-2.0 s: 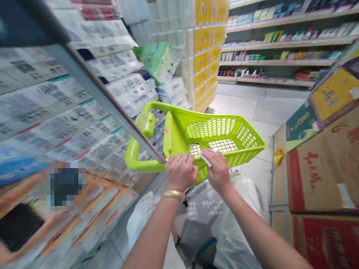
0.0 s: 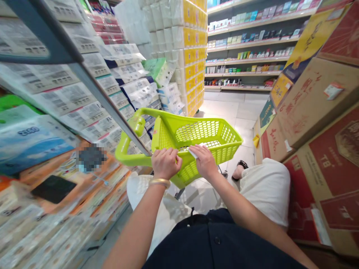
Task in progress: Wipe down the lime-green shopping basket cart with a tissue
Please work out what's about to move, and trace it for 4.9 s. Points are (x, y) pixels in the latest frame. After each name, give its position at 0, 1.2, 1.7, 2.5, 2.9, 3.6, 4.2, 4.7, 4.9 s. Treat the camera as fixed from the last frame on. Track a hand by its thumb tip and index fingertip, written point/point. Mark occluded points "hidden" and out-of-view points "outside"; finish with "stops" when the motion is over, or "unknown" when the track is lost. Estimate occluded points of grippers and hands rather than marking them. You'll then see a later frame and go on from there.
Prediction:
lime-green shopping basket cart: (182, 145) (184, 152) (183, 152) (181, 159) stops
white folded tissue: (193, 152) (221, 156) (221, 157) (214, 163) (210, 164) (220, 162) (207, 165) (209, 166) (217, 163)
left hand: (176, 156)/(177, 157) (195, 168)/(196, 163) (193, 168)/(193, 163) (190, 171)/(191, 167) stops
right hand: (200, 158)/(188, 149) (224, 161)/(214, 151) (224, 162)/(214, 153) (219, 167)/(207, 158) (215, 170)/(203, 161) (222, 167)/(212, 157) (214, 170)/(203, 161) (216, 171)/(205, 161) (222, 168)/(211, 159)

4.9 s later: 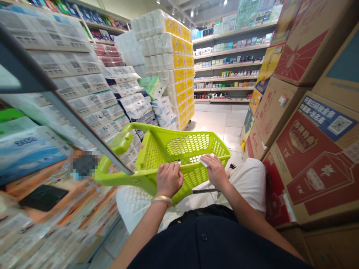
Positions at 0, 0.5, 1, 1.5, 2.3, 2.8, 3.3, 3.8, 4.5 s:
white folded tissue: (204, 162) (213, 159) (215, 158) (219, 157) (203, 162) (207, 162) (204, 163) (205, 163) (219, 157)
right hand: (209, 166)/(199, 159) (215, 163)/(207, 156) (217, 163)/(209, 155) (221, 162)/(213, 154) (209, 166)/(200, 158) (211, 166)/(202, 158) (208, 167)/(199, 160) (210, 167)/(201, 159) (222, 162)/(214, 154)

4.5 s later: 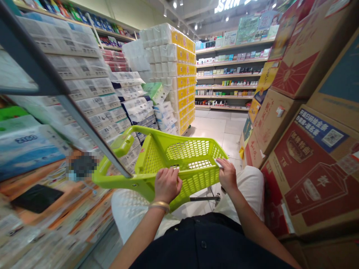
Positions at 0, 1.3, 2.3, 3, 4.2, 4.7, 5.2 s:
white folded tissue: (219, 164) (207, 168) (207, 168) (219, 164) (215, 166) stops
right hand: (221, 169)/(213, 161) (211, 173)/(202, 165) (211, 172)/(202, 165) (221, 170)/(213, 162) (218, 171)/(210, 163) stops

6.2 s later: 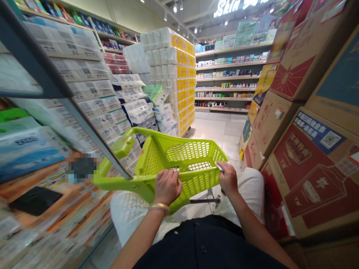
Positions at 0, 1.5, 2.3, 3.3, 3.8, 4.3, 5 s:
lime-green shopping basket cart: (168, 167) (184, 153) stops
white folded tissue: (219, 167) (203, 176) (198, 178) (192, 183) (189, 184) (189, 183) (208, 171)
left hand: (178, 179)/(179, 175) (193, 189)/(196, 168) (185, 182)/(185, 163) (187, 183)/(183, 170) stops
right hand: (224, 172)/(216, 163) (207, 181)/(197, 172) (204, 182)/(193, 175) (198, 186)/(187, 180) (195, 187)/(184, 182) (195, 188)/(183, 182) (212, 177)/(203, 169)

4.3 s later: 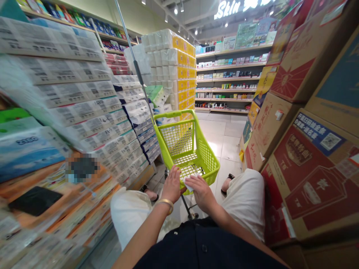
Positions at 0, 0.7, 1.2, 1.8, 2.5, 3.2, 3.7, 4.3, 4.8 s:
white folded tissue: (189, 184) (208, 172) (211, 172) (207, 173) (194, 182) (198, 180) (195, 181) (204, 176) (200, 178)
right hand: (195, 188)/(184, 183) (212, 178)/(204, 169) (213, 177)/(205, 169) (211, 178)/(203, 170) (199, 186)/(188, 180) (203, 184)/(193, 178) (201, 185)/(190, 180) (208, 180)/(199, 173) (205, 182)/(195, 176)

